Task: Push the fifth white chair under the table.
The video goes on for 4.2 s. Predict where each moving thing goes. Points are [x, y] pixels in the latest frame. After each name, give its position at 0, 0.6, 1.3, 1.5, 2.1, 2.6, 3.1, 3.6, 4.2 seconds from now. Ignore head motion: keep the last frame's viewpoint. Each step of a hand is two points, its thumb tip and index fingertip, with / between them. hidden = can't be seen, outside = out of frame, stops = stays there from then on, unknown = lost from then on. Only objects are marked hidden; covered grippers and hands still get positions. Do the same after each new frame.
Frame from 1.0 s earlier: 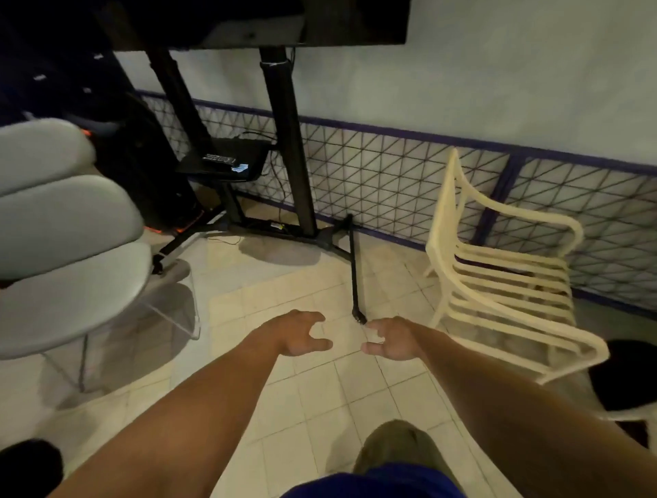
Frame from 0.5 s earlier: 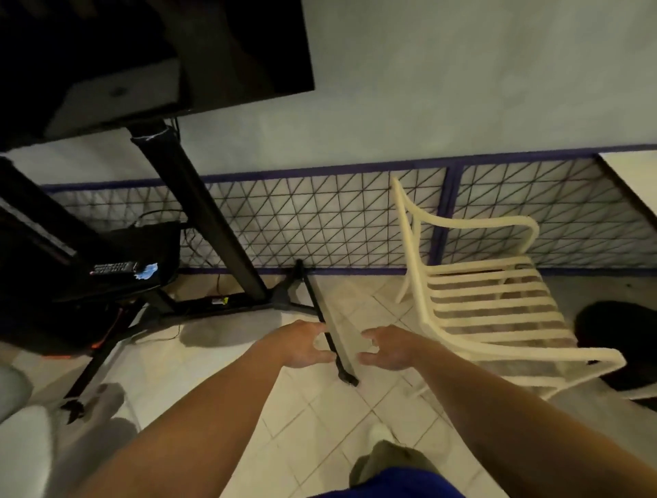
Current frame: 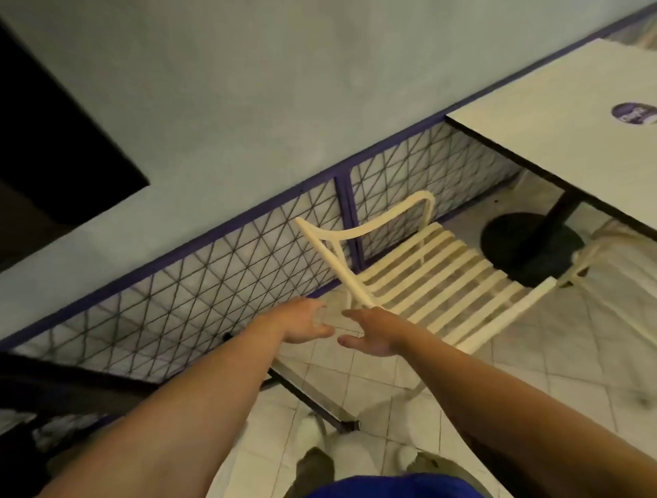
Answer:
white slatted armchair: [421, 282] [411, 291] [411, 289] [414, 280] [429, 263] [425, 266] [427, 260] [436, 253] [442, 251]
left hand: [337, 330]/[329, 300] [326, 274]/[347, 268] [330, 263]/[358, 273] [337, 252]/[363, 261] [361, 228]/[388, 239] [354, 230]/[388, 241] [358, 224]/[393, 234] [369, 212]/[400, 224] [370, 201]/[400, 213]
right hand: [336, 336]/[345, 307] [363, 315]/[366, 287] [372, 326]/[365, 279] [380, 308]/[371, 267] [409, 280]/[399, 244] [404, 275]/[399, 248] [407, 271]/[399, 241] [419, 256]/[413, 232] [434, 264]/[427, 236]

